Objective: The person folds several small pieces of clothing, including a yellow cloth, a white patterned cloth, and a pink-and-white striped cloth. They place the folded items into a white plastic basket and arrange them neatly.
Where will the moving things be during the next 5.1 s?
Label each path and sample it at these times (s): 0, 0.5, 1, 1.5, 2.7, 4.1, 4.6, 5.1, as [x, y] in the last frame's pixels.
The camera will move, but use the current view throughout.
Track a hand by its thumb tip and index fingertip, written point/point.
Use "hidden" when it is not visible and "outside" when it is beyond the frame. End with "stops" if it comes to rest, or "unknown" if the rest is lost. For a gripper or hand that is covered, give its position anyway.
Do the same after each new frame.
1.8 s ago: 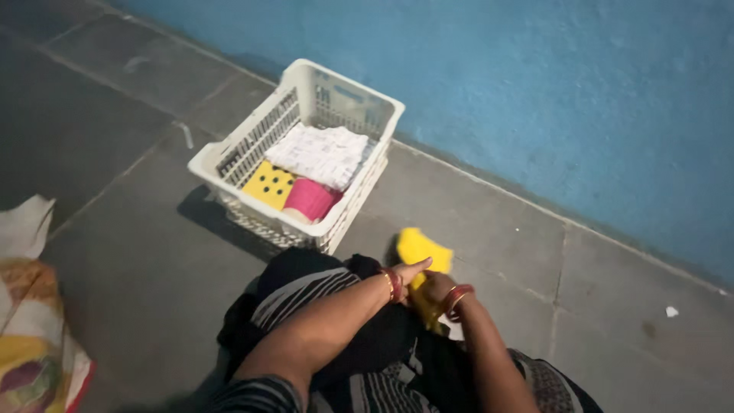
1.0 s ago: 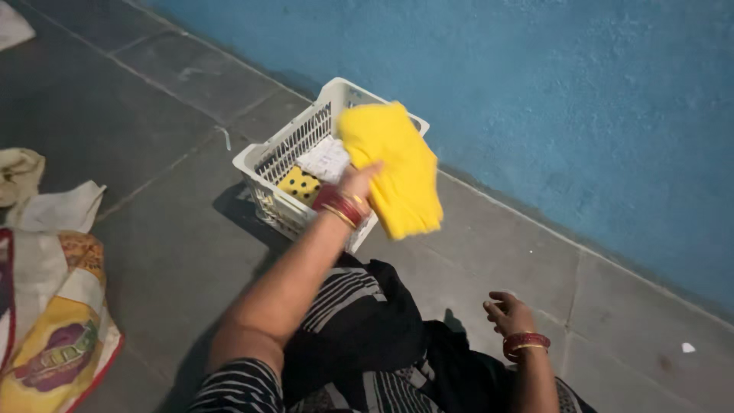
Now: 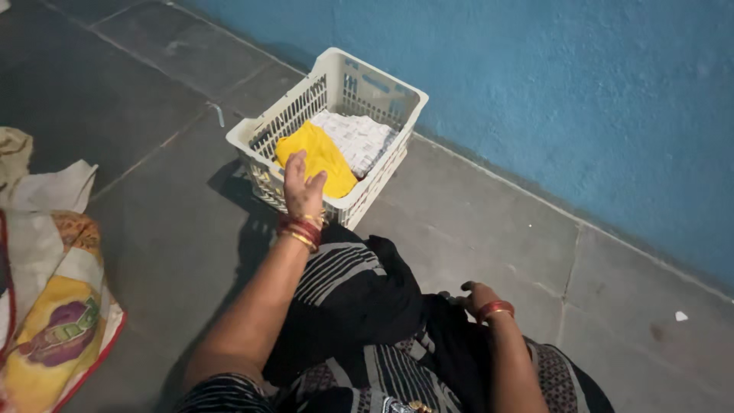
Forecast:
plain yellow folded cloth: [318, 157] [318, 157] [318, 157] [318, 157] [318, 157] [310, 176] [317, 159] [429, 129]
left hand: [326, 175]/[306, 153] [363, 260]/[359, 236] [392, 268]/[391, 248] [395, 269]/[394, 250] [357, 287]/[357, 271] [295, 165]/[282, 174] [310, 136]/[300, 132] [403, 113]/[413, 88]
right hand: [458, 299]/[465, 287] [446, 316]/[451, 306] [443, 294]/[450, 287] [413, 289]/[419, 283] [434, 324]/[437, 325] [427, 337]/[427, 331] [426, 329]/[426, 325] [434, 280]/[450, 255]

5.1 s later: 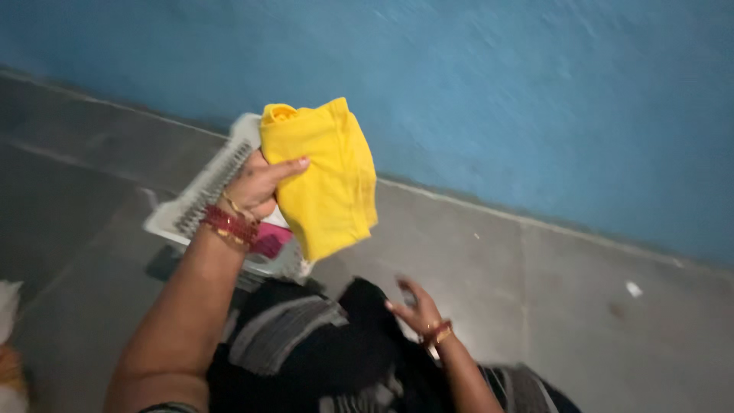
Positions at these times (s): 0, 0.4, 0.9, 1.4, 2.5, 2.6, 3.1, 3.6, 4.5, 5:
plain yellow folded cloth: [321, 176] [428, 243] [414, 262] [415, 263] [564, 283] [564, 288] [574, 286] [576, 304] stops
white patterned folded cloth: [286, 195] [286, 195] [286, 195] [286, 195] [286, 195] [286, 195] [286, 195] [286, 195] [286, 195] [285, 210]
left hand: [305, 164]/[311, 140] [396, 226]/[403, 210] [388, 306]/[386, 298] [393, 362]/[402, 344] [384, 355]/[390, 341] [384, 357]/[391, 343] [382, 355]/[389, 341] [383, 357]/[389, 344] [309, 195]/[312, 193] [264, 226]/[259, 227]
right hand: [390, 308]/[402, 279] [431, 287]/[430, 267] [446, 293]/[459, 288] [424, 304]/[444, 301] [563, 334]/[580, 337] [575, 332]/[596, 342] [534, 311]/[546, 299] [507, 313]/[523, 294] [404, 335]/[396, 310] [408, 333]/[400, 308]

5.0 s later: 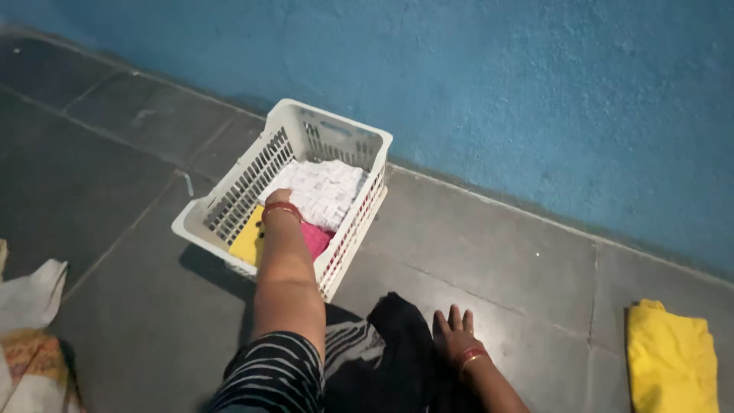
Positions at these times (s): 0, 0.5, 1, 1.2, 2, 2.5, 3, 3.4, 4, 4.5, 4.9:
white patterned folded cloth: [318, 190] [319, 181] [348, 154] [432, 231] [467, 279] [472, 281] [517, 286] [569, 302] [583, 300] [588, 308] [590, 331]
left hand: [295, 206]/[291, 206] [317, 183]/[314, 183] [315, 139]/[330, 121] [386, 210]/[403, 196] [427, 318]/[442, 293] [423, 330]/[441, 306] [420, 323]/[433, 302] [419, 328]/[431, 309] [418, 331]/[433, 308] [418, 332]/[432, 311] [418, 335]/[429, 316]
right hand: [444, 340]/[438, 310] [450, 342]/[437, 304] [437, 315]/[437, 298] [483, 277]/[450, 265] [497, 300]/[505, 303] [468, 295]/[495, 294] [530, 309]/[534, 308] [503, 296]/[539, 278] [506, 307]/[536, 275] [505, 311]/[538, 277] [507, 316]/[524, 283]

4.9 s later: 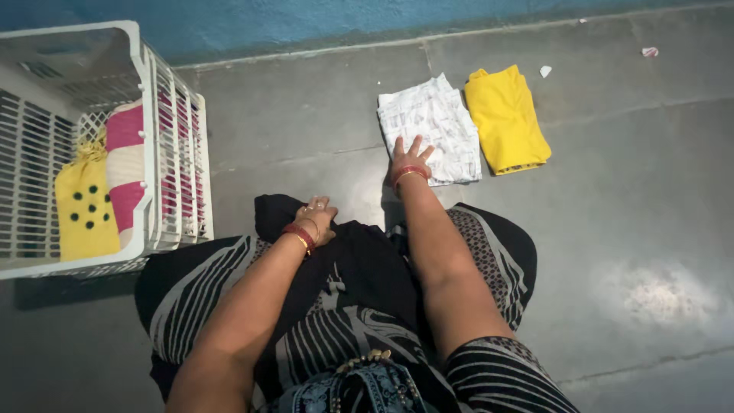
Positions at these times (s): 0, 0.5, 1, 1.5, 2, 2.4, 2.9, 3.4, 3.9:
pink-and-white striped cloth: [125, 168] [125, 168] [125, 168] [125, 168] [143, 172] [83, 169] outside [303, 153] [329, 143]
left hand: [332, 235]/[335, 213] [332, 236]/[334, 214] [318, 210]/[323, 180] [157, 179]/[147, 180] [186, 203]/[174, 206] [96, 147]/[100, 138] [30, 137]/[62, 115] [257, 153]/[241, 124] [318, 194]/[295, 166]
right hand: [400, 174]/[401, 136] [393, 173]/[400, 133] [346, 216]/[336, 195] [361, 228]/[338, 198] [353, 228]/[334, 193] [353, 223]/[333, 189] [304, 189]/[281, 197] [342, 139]/[336, 113] [371, 163]/[380, 151]

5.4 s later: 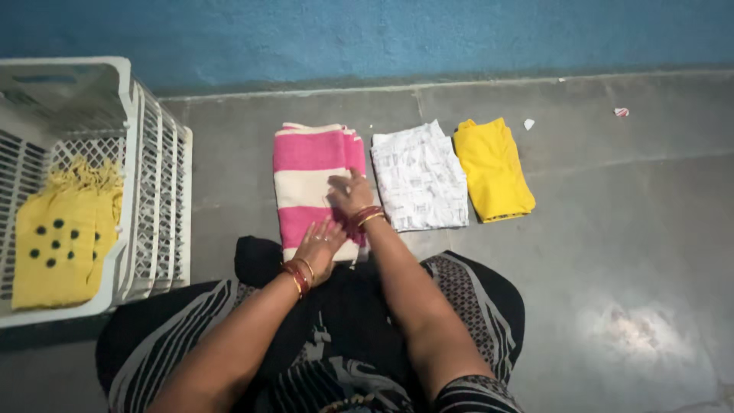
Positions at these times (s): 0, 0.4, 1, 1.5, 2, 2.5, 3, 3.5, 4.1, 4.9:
pink-and-white striped cloth: [320, 190] [323, 189] [330, 186] [328, 181] [328, 178] [326, 177] [334, 191] stops
yellow dotted fringed cloth: [65, 241] [65, 241] [65, 241] [65, 241] [65, 241] [65, 241] [65, 241] [65, 241] [65, 241] [95, 217]
left hand: [330, 261]/[347, 232] [334, 262]/[349, 234] [338, 251]/[348, 230] [326, 251]/[311, 205] [330, 247]/[317, 202] [330, 250]/[319, 201] [312, 278]/[310, 258] [336, 300]/[340, 283] [101, 211]/[95, 208] [131, 254]/[139, 236]
right hand: [331, 192]/[334, 179] [330, 194]/[340, 178] [341, 192]/[358, 170] [350, 183]/[357, 159] [324, 204]/[329, 177] [328, 201]/[330, 176] [333, 222]/[339, 195] [324, 256]/[313, 219] [336, 253]/[320, 231] [336, 247]/[321, 227]

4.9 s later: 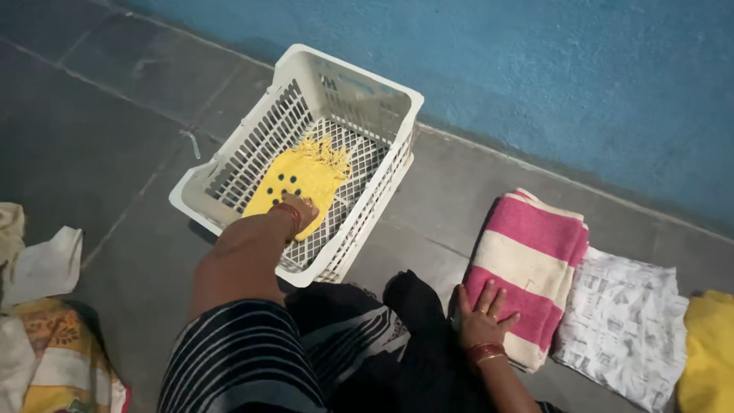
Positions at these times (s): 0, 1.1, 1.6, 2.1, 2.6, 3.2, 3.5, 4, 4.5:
yellow dotted fringed cloth: [296, 189] [425, 407] outside outside outside outside outside [468, 275] [457, 188]
left hand: [297, 224]/[308, 211] [424, 323]/[436, 296] [407, 331]/[423, 312] [420, 336]/[435, 327] [414, 302]/[430, 309] [452, 339]/[453, 320] [469, 372]/[459, 306] [450, 202]/[449, 192] [424, 185]/[413, 174]
right hand: [468, 315]/[462, 286] [473, 331]/[480, 307] [466, 371]/[472, 362] [478, 372]/[468, 344] [469, 368]/[458, 334] [474, 365]/[482, 353] [479, 333]/[485, 317] [605, 286]/[606, 272] [598, 281]/[595, 270]

